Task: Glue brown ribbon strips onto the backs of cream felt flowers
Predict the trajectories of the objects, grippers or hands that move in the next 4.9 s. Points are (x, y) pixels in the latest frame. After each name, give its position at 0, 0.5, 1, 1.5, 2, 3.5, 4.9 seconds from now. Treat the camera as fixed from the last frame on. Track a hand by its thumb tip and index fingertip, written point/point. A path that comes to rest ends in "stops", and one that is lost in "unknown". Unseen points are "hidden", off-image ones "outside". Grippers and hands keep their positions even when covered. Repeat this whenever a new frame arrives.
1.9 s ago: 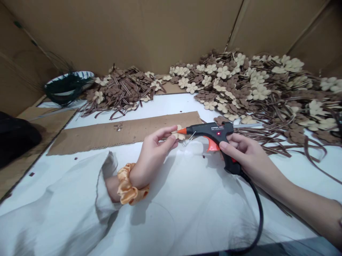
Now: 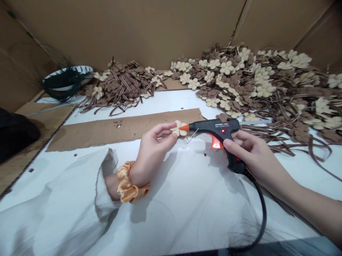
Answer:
black and orange hot glue gun: (222, 132) (223, 133) (223, 132) (223, 132) (225, 133) (228, 136) (226, 140)
cream felt flower: (179, 129) (179, 129) (179, 129) (179, 129) (179, 129) (172, 124) (168, 116)
left hand: (181, 134)/(178, 125) (181, 134)/(177, 124) (181, 133)/(177, 124) (180, 134)/(177, 125) (181, 134)/(177, 125) (169, 131)/(164, 118) (166, 123)/(163, 116)
right hand: (221, 140)/(228, 147) (222, 140)/(230, 148) (223, 141)/(234, 148) (224, 142)/(240, 149) (223, 149)/(244, 153) (218, 141)/(229, 146) (214, 84)/(209, 88)

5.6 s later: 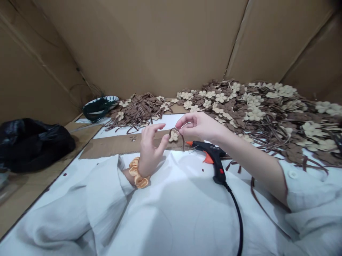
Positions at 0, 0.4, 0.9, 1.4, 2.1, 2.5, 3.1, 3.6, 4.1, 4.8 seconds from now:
brown ribbon strip: (177, 131) (175, 139) (174, 143) (174, 145) (173, 153) (176, 152) (175, 153) (170, 145) (174, 148) (178, 150)
left hand: (166, 135)/(165, 127) (171, 139)/(172, 138) (171, 141)/(174, 143) (176, 144)/(173, 146) (171, 141)/(173, 145) (170, 139)/(171, 142) (170, 139)/(169, 144) (164, 133)/(163, 138) (166, 136)/(167, 142) (168, 137)/(168, 141)
right hand: (181, 134)/(177, 130) (176, 140)/(175, 133) (176, 140)/(176, 133) (172, 140)/(175, 137) (171, 151)/(167, 148) (171, 147)/(168, 143) (171, 148)/(170, 146) (170, 144)/(169, 151) stops

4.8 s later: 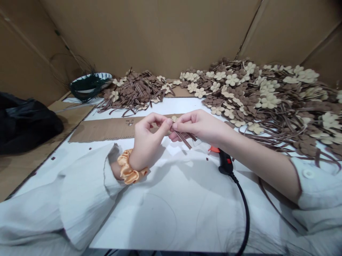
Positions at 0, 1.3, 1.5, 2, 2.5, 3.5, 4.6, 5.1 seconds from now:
brown ribbon strip: (181, 136) (178, 136) (177, 136) (176, 137) (177, 133) stops
right hand: (173, 129)/(173, 138) (174, 129)/(176, 137) (173, 130)/(174, 139) (171, 132)/(167, 138) (170, 140)/(168, 142) (172, 135)/(169, 140) (171, 139)/(174, 145) (171, 143)/(170, 145)

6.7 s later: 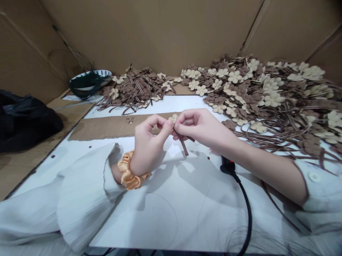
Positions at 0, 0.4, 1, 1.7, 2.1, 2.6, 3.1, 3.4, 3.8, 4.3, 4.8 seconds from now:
cream felt flower: (175, 117) (175, 117) (175, 117) (175, 117) (175, 117) (175, 117) (175, 121) (178, 125) (178, 123) (180, 127) (182, 129)
brown ribbon strip: (181, 139) (183, 139) (181, 139) (182, 139) (183, 140) (211, 125) (225, 138) (229, 134) (228, 135) (223, 141) (220, 145)
left hand: (171, 122)/(172, 131) (171, 119)/(173, 127) (170, 123)/(171, 129) (170, 122)/(170, 130) (171, 122)/(171, 131) (167, 117)/(172, 112) (171, 125)/(175, 118) (172, 129)/(175, 118) (173, 129)/(175, 122) (171, 129)/(178, 121) (177, 132)/(181, 125)
right hand: (175, 130)/(177, 133) (179, 130)/(179, 132) (177, 133)/(175, 133) (176, 131)/(177, 131) (174, 128)/(177, 129) (200, 109)/(205, 114) (213, 119)/(221, 125) (217, 115)/(225, 122) (215, 117)/(225, 123) (210, 125)/(216, 129) (208, 130)/(213, 135)

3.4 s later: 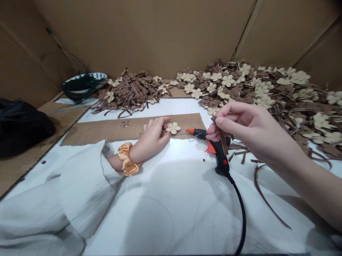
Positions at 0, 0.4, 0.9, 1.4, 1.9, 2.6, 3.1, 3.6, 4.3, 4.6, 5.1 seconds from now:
cream felt flower: (173, 128) (173, 127) (176, 131) (177, 133) (174, 131) (174, 131) (174, 130) (175, 133) (187, 147) (188, 146) (190, 149)
brown ribbon strip: (222, 137) (221, 138) (216, 144) (214, 148) (216, 148) (216, 151) (214, 153) (213, 156) (204, 155) (195, 149) (196, 150)
left hand: (168, 132)/(171, 121) (169, 132)/(171, 125) (167, 132)/(174, 124) (173, 135)/(177, 128) (170, 133)/(171, 130) (171, 131)/(169, 132) (173, 131)/(168, 131) (174, 132)/(169, 132) (188, 146)/(183, 140) (190, 148)/(191, 145) (189, 151)/(190, 151)
right hand: (210, 119)/(218, 125) (208, 121)/(218, 126) (204, 128)/(210, 132) (202, 133)/(207, 138) (205, 130)/(210, 137) (201, 135)/(206, 141) (200, 139)/(204, 142) (198, 145)/(202, 146) (196, 152)/(198, 156) (198, 149)/(199, 154) (201, 150)/(200, 156)

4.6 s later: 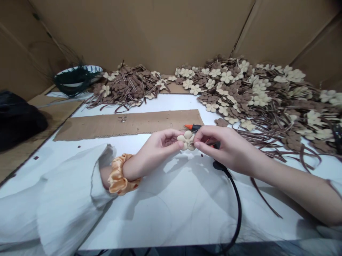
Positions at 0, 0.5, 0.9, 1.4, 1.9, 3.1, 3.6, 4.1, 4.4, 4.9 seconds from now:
cream felt flower: (186, 141) (188, 144) (189, 145) (189, 145) (190, 146) (184, 149) (183, 150) (181, 151) (180, 150) (178, 147)
brown ribbon strip: (193, 144) (194, 145) (194, 146) (194, 146) (195, 147) (191, 151) (198, 156) (197, 158) (195, 158) (193, 155)
left hand: (188, 143)/(189, 140) (187, 146)/(188, 147) (188, 146)/(190, 146) (190, 147)/(191, 147) (190, 147)/(193, 145) (186, 146)/(182, 157) (186, 147)/(181, 157) (184, 148)/(182, 157) (181, 147)/(179, 157) (178, 144)/(175, 153)
right hand: (196, 144)/(197, 149) (199, 145)/(198, 151) (199, 146)/(199, 151) (199, 147)/(201, 151) (197, 146)/(194, 146) (192, 148)/(189, 150) (194, 144)/(188, 147) (194, 147)/(186, 149) (195, 144)/(190, 144) (189, 146)/(185, 141)

